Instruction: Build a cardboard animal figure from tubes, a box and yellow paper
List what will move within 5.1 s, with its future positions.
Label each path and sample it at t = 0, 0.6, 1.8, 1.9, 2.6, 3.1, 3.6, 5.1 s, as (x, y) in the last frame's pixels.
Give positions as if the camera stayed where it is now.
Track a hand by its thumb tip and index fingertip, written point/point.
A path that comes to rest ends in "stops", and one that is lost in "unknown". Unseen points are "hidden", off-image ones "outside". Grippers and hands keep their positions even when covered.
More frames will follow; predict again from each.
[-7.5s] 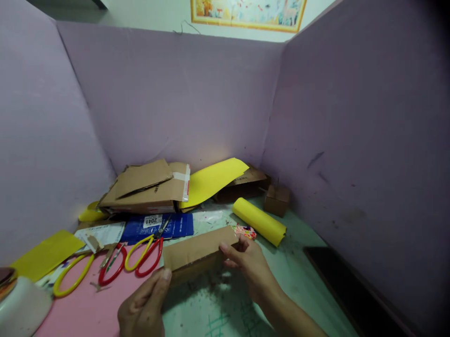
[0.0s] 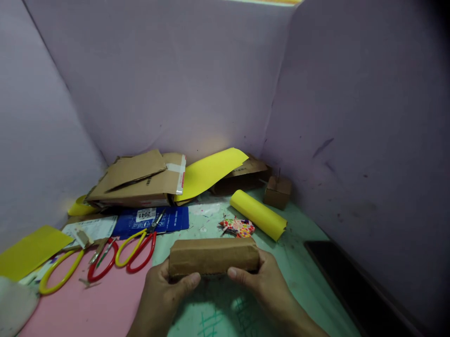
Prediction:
brown cardboard tube: (214, 257) (214, 259) (197, 249) (199, 250) (218, 253) (218, 255) (219, 258) (209, 252)
left hand: (202, 273)/(200, 260) (202, 275)/(201, 260) (189, 263)/(187, 249) (191, 264)/(188, 245) (196, 277)/(199, 277) (192, 272)/(191, 286) (193, 277)/(192, 289) (194, 273)/(190, 269)
right hand: (227, 270)/(230, 253) (228, 284)/(222, 251) (232, 267)/(231, 242) (233, 266)/(233, 247) (234, 260)/(228, 252) (235, 259)/(227, 252) (237, 262)/(232, 260) (239, 261)/(239, 267)

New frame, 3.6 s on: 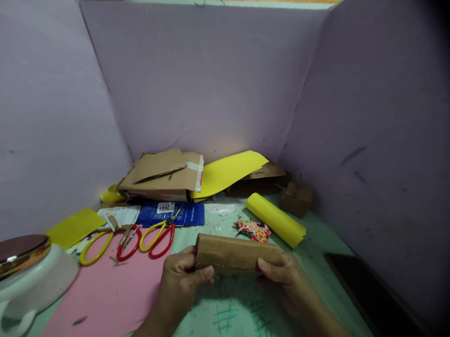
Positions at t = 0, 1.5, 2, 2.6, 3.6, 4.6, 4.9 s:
brown cardboard tube: (238, 255) (227, 248) (227, 257) (229, 254) (230, 266) (218, 272) (210, 289)
left hand: (213, 268)/(211, 280) (214, 265)/(209, 261) (215, 275)/(213, 271) (211, 269)/(209, 260) (207, 289)/(211, 280) (219, 280)/(211, 240) (200, 257)/(188, 230)
right hand: (256, 260)/(249, 259) (258, 260)/(257, 266) (242, 277)/(239, 255) (241, 270)/(243, 252) (267, 276)/(270, 248) (219, 255)/(208, 248) (223, 249)/(204, 242)

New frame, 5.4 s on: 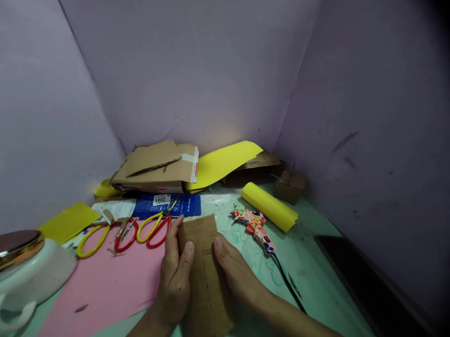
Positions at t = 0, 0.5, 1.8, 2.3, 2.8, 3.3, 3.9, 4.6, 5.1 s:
brown cardboard tube: (204, 273) (217, 293) (205, 238) (205, 242) (211, 233) (210, 236) (208, 234) (209, 236) (202, 228)
left hand: (188, 238)/(180, 217) (210, 249)/(211, 232) (188, 237)/(189, 228) (189, 237)/(186, 232) unknown
right hand: (216, 238)/(199, 232) (218, 242)/(212, 243) (217, 235)/(217, 232) (220, 238)/(220, 235) (226, 229)/(226, 225) (227, 230)/(227, 227) (228, 226)/(225, 226) (233, 221)/(232, 228) (243, 205)/(225, 215)

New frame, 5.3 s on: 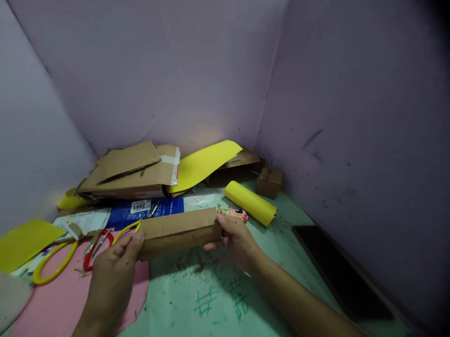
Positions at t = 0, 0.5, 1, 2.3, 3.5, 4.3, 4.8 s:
brown cardboard tube: (179, 233) (186, 239) (187, 243) (187, 249) (154, 316) (170, 312) (172, 283)
left hand: (150, 238)/(149, 240) (168, 245)/(170, 235) (177, 250)/(172, 243) (182, 255)/(178, 244) (151, 272)/(134, 298) (170, 277)/(157, 304) (141, 246)/(141, 272)
right hand: (216, 213)/(204, 220) (204, 231)/(203, 228) (200, 243)/(202, 235) (198, 249)/(203, 237) (180, 262)/(176, 258) (174, 272)/(190, 279) (228, 219)/(239, 227)

